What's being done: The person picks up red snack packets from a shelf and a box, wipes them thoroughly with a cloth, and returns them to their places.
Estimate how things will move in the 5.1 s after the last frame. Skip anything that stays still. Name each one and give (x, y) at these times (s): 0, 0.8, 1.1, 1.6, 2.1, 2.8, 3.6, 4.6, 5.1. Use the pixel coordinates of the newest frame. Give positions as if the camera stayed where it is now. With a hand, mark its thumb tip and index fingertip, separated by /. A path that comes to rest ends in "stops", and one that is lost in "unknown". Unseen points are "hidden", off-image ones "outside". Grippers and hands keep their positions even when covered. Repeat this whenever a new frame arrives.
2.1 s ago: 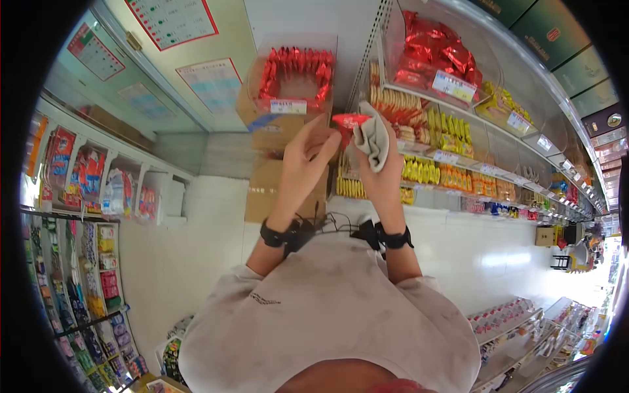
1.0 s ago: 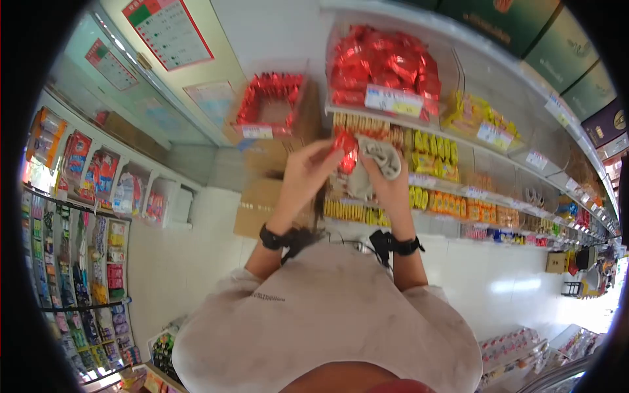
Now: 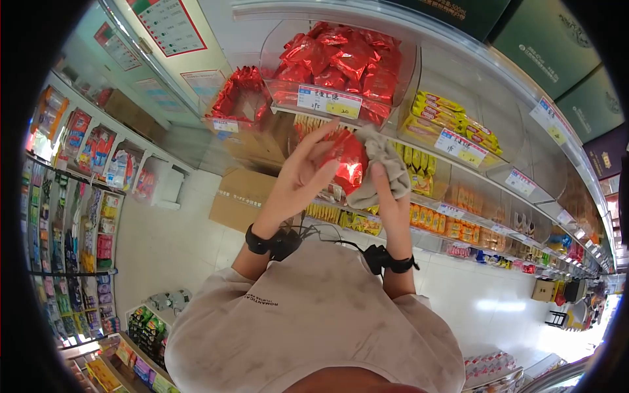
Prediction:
grey cleaning cloth: (383, 169) (386, 183) (387, 156) (349, 60) (320, 68) (287, 178) (259, 132) (179, 138) (174, 144)
red foil snack packet: (346, 160) (352, 158) (348, 123) (338, 37) hidden hidden hidden hidden hidden
red foil snack packet: hidden hidden hidden hidden hidden hidden (226, 90) (163, 146) (158, 154)
left hand: (333, 161)/(340, 126) (343, 171)/(342, 143) (342, 153)/(315, 94) (335, 62)/(346, 29) (247, 123)/(256, 115) (234, 99)/(236, 96) (216, 95)/(221, 88) (155, 159)/(152, 147) (159, 152)/(166, 148)
right hand: (370, 166)/(376, 144) (359, 182)/(370, 166) (363, 152)/(375, 131) (347, 77)/(354, 41) (314, 71)/(317, 54) (304, 160)/(302, 152) (270, 115)/(270, 112) (171, 139)/(180, 128) (171, 138)/(178, 138)

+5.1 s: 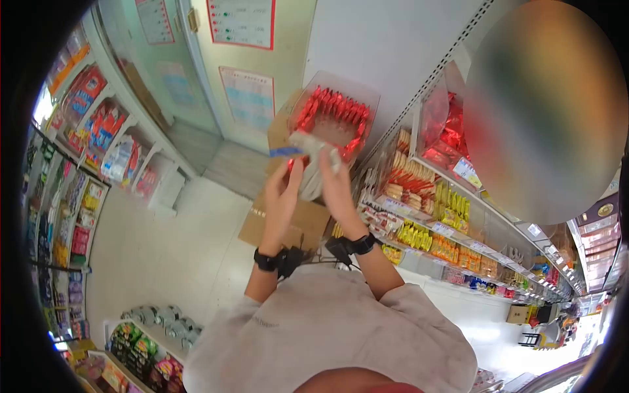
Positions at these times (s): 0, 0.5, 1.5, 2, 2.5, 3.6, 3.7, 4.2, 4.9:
grey cleaning cloth: (314, 160) (354, 171) (315, 196) (343, 189) (356, 207) (341, 196) (341, 195) (369, 185) (436, 203)
red foil snack packet: (291, 166) (337, 161) (298, 176) (317, 184) (324, 184) (320, 180) (320, 185) (334, 188) (403, 200)
left hand: (299, 165)/(305, 162) (312, 171)/(312, 169) (285, 178)/(296, 174) (301, 177)/(310, 171) (318, 187)/(320, 179) (322, 189)/(328, 181) (315, 190)/(321, 181) (333, 197)/(335, 185) (412, 203)/(414, 190)
right hand: (321, 153)/(313, 154) (340, 176)/(343, 163) (324, 219)/(306, 190) (347, 188)/(343, 178) (347, 200)/(347, 188) (337, 212)/(343, 186) (334, 212)/(340, 185) (373, 193)/(366, 184) (429, 212)/(427, 197)

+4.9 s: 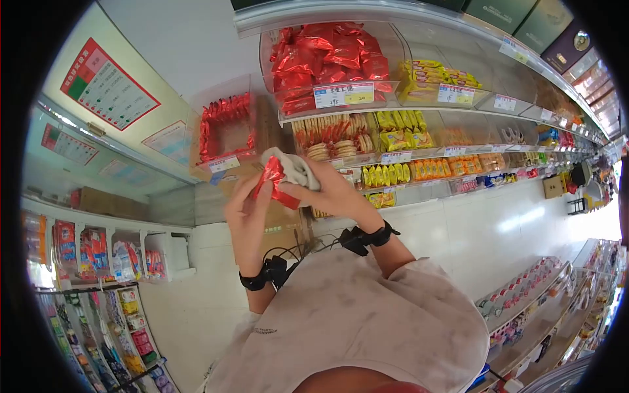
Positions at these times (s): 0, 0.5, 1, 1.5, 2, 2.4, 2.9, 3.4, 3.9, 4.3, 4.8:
grey cleaning cloth: (296, 170) (373, 87) (316, 72) (329, 138) (308, 173) (278, 178) (230, 177) (222, 184) (226, 187) (221, 186) (240, 182)
red foil snack packet: (275, 183) (319, 106) (318, 52) (333, 61) stops
red foil snack packet: hidden hidden hidden hidden hidden (211, 149) (215, 197) (203, 205) (211, 200) (208, 186) (229, 199)
left hand: (273, 187)/(269, 171) (313, 110)/(299, 95) (272, 108)/(264, 90) (208, 146)/(206, 145) (217, 142)/(211, 142) (201, 152)/(201, 152) (210, 200)/(200, 186) (201, 201)/(196, 190) (194, 197)/(183, 189) (211, 192)/(209, 179) (230, 200)/(226, 179)
right hand: (284, 190)/(285, 170) (369, 112)/(375, 79) (317, 76)/(320, 62) (349, 119)/(339, 134) (325, 150)/(317, 158) (296, 154)/(280, 154) (223, 178)/(222, 165) (215, 187)/(217, 172) (221, 192)/(220, 182) (224, 209)/(213, 180) (231, 199)/(230, 184)

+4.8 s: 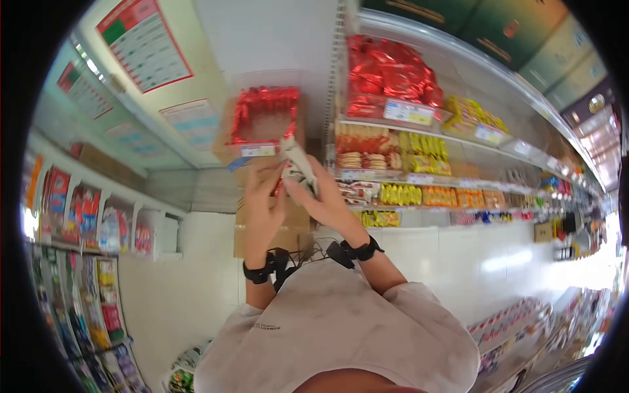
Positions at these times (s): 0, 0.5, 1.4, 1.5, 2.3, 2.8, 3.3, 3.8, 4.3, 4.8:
grey cleaning cloth: (298, 166) (300, 182) (309, 177) (317, 171) (396, 148) (445, 145) (432, 148) (440, 138) (395, 91) (401, 100)
red foil snack packet: (281, 181) (277, 179) (274, 170) (272, 170) (373, 147) (408, 148) (414, 147) (423, 116) hidden hidden
left hand: (281, 183)/(284, 160) (274, 176)/(278, 170) (274, 178)/(272, 163) (268, 175)/(263, 159) (373, 163)/(369, 137) (392, 156)/(384, 148) (422, 154)/(414, 135) (415, 128)/(402, 107) (373, 74)/(371, 53) (241, 138)/(240, 136)
right hand: (286, 181)/(284, 166) (290, 185)/(285, 170) (302, 184)/(300, 169) (314, 175)/(311, 157) (390, 156)/(376, 145) (426, 153)/(428, 140) (428, 158)/(422, 145) (434, 149)/(445, 125) (400, 107)/(406, 78) (399, 102)/(400, 97)

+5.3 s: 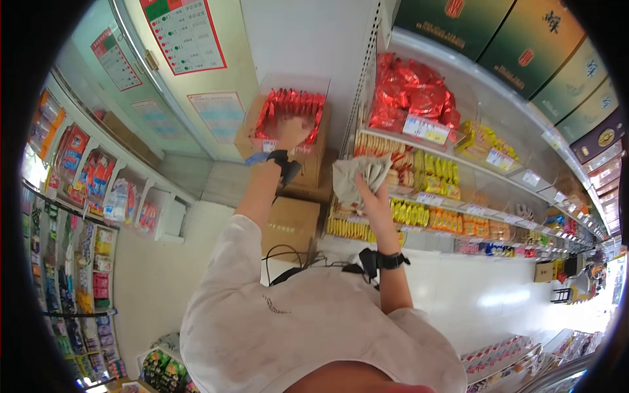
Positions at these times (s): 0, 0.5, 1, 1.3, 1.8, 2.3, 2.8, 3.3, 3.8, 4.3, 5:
grey cleaning cloth: (358, 179) (367, 181) (303, 169) (307, 171) (325, 162) (350, 166) (345, 179) (377, 170) (351, 168) (320, 160) (335, 155)
red foil snack packet: hidden (300, 119) (275, 161) (260, 169) (290, 156) (315, 150) (316, 161) (306, 159) (321, 161) (299, 154) (310, 172)
left hand: (308, 126)/(304, 123) (296, 121)/(296, 111) (273, 166)/(275, 159) (251, 170)/(253, 158) (287, 156)/(286, 149) (301, 151)/(304, 146) (309, 160)/(309, 156) (291, 159)/(296, 153) (312, 158)/(313, 151) (291, 156)/(300, 145) (307, 159)/(300, 148)
right hand: (361, 176)/(361, 165) (384, 180)/(376, 172) (289, 176)/(292, 167) (286, 177)/(290, 159) (310, 167)/(315, 162) (331, 167)/(333, 164) (332, 188)/(338, 179) (365, 168)/(366, 157) (338, 179)/(343, 159) (311, 168)/(324, 142) (332, 154)/(327, 149)

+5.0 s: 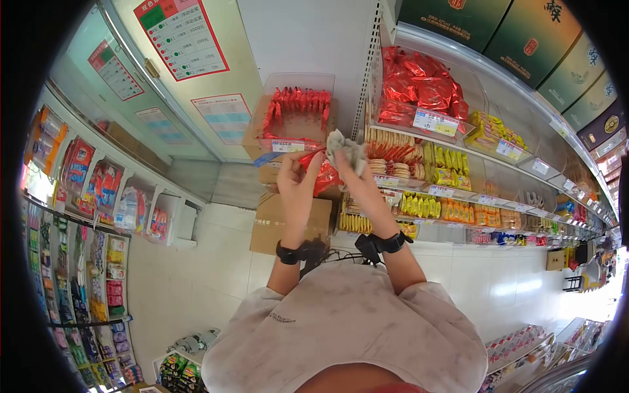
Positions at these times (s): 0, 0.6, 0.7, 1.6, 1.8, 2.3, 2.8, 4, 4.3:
grey cleaning cloth: (347, 153) (377, 153) (356, 161) (346, 161) (353, 159) (353, 163) (351, 162) (384, 156) (412, 160)
red foil snack packet: (322, 171) (336, 165) (334, 171) (335, 184) (340, 185) (332, 182) (326, 173) (359, 162) (387, 143)
left hand: (319, 159)/(311, 147) (332, 169)/(329, 151) (336, 166)/(332, 149) (332, 170)/(330, 164) (340, 169)/(336, 165) (328, 163)/(325, 160) (314, 154)/(315, 152) (347, 171)/(345, 160) (377, 160)/(372, 144)
right hand: (344, 152)/(338, 147) (371, 151)/(370, 137) (346, 165)/(353, 140) (338, 162)/(342, 145) (345, 159)/(349, 148) (340, 165)/(342, 148) (341, 163)/(346, 146) (363, 158)/(368, 156) (392, 163)/(403, 146)

